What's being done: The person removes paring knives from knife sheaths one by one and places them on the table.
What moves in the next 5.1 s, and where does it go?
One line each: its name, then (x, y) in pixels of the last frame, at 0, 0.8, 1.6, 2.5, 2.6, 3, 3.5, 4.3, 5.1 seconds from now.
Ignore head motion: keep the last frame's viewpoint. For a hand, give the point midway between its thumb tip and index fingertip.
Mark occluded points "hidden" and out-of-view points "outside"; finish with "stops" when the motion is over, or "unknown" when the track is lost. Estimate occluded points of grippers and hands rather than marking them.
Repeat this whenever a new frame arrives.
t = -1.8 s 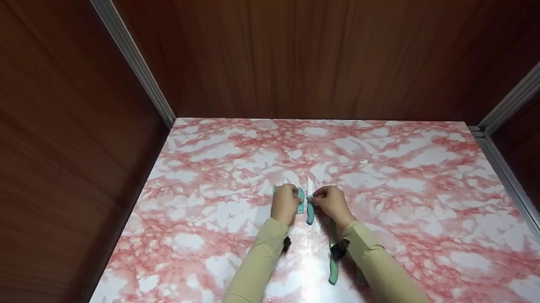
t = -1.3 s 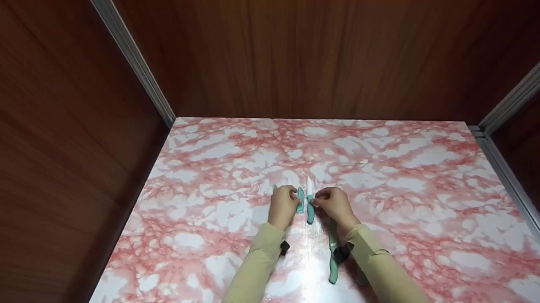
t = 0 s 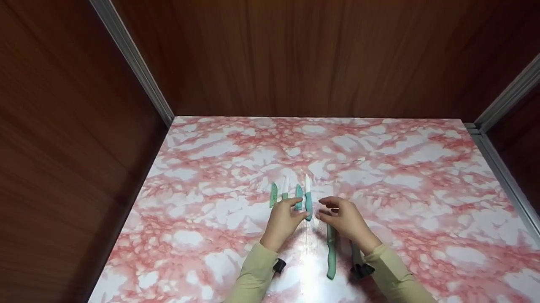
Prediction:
left hand: (309, 202) (313, 209) (322, 209) (334, 215) (335, 215) (338, 219) (342, 225) stops
right hand: (322, 204) (325, 216) (327, 238) (328, 262) (327, 263) (326, 267) stops

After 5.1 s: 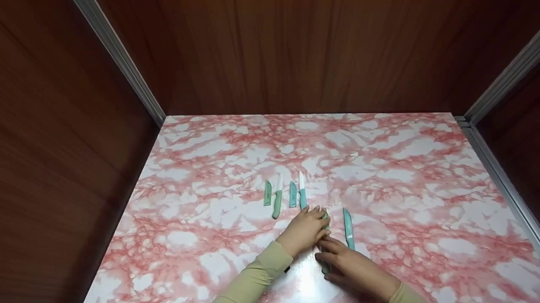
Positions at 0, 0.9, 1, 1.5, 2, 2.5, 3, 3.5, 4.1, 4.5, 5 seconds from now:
green-handled paring knife: (325, 252) (325, 250) (324, 250) (326, 249) (328, 248) (330, 246) (331, 241) (334, 237) (335, 234) (336, 234) (340, 232)
right hand: (324, 264) (324, 262) (324, 262) (326, 260) (329, 260) (332, 259) (333, 253) (341, 247) (344, 242) (349, 241) (351, 233)

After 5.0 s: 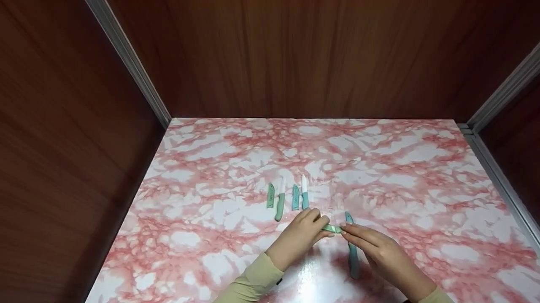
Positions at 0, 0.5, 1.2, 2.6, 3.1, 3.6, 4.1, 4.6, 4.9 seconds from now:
green-handled paring knife: (343, 231) (342, 226) (338, 222) stops
right hand: (353, 236) (350, 230) (342, 219) stops

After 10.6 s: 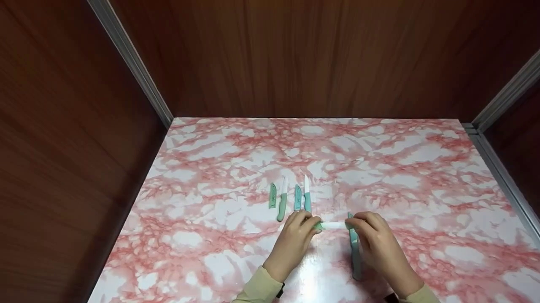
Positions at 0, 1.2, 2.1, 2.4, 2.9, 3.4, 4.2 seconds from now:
right hand: (355, 223) (358, 222) (353, 229) (353, 231) (348, 234) (345, 232) (343, 227)

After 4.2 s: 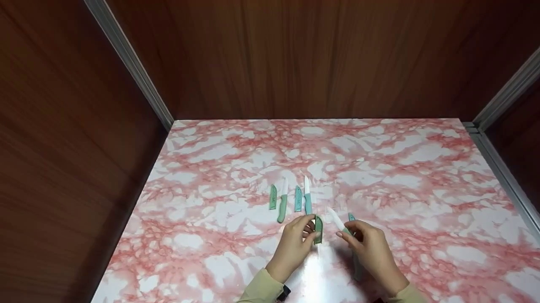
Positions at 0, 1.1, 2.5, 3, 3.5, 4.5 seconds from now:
green-handled paring knife: (345, 231) (341, 235) (340, 223) (338, 216) (335, 208) (332, 202)
green knife sheath: (318, 229) (318, 227) (318, 215) (319, 208) (321, 201) (321, 197)
left hand: (323, 221) (322, 219) (321, 207) (323, 200) (324, 193) (324, 188)
right hand: (343, 228) (343, 228) (343, 216) (341, 209) (339, 201) (336, 195)

